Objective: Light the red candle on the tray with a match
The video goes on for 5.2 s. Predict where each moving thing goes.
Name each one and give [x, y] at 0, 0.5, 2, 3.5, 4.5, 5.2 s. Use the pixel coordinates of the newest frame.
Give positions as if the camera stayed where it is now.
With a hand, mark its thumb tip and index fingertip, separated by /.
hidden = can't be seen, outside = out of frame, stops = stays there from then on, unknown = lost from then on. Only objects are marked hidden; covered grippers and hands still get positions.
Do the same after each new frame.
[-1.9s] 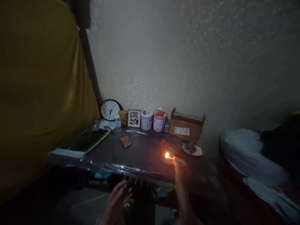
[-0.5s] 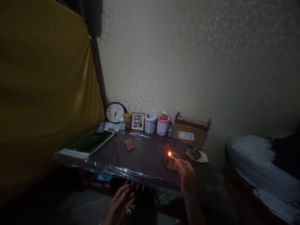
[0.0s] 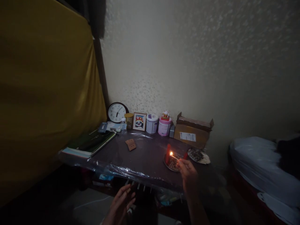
wooden matchstick: [175, 157] [175, 155] hidden [174, 144] stops

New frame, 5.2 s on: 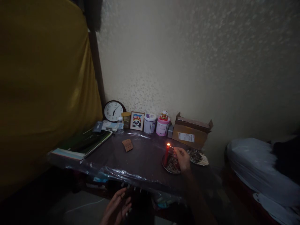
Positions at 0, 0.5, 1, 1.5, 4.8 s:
wooden matchstick: [172, 147] [172, 147] [172, 148] [182, 142] hidden
left hand: [121, 196]/[125, 190] [120, 196]/[125, 190] [121, 197]/[125, 190] [120, 197]/[125, 190] [135, 205]/[137, 196]
right hand: [175, 148]/[174, 150] [175, 148]/[174, 150] [175, 148]/[175, 150] [185, 146]/[181, 148] [141, 201]/[141, 200]

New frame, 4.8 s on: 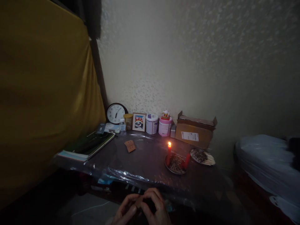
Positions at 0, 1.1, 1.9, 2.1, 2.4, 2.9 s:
small brown matchbox: [140, 202] [140, 203] [141, 202] [141, 201] [150, 193] [163, 185]
left hand: [136, 206]/[138, 197] [137, 208]/[140, 198] [137, 209]/[140, 198] [139, 207]/[141, 196] [148, 200]/[149, 187] [162, 191]/[163, 180]
right hand: [143, 203]/[142, 201] [143, 208]/[141, 203] [143, 207]/[142, 202] [144, 206]/[143, 200] [153, 200]/[152, 188] [164, 190]/[164, 183]

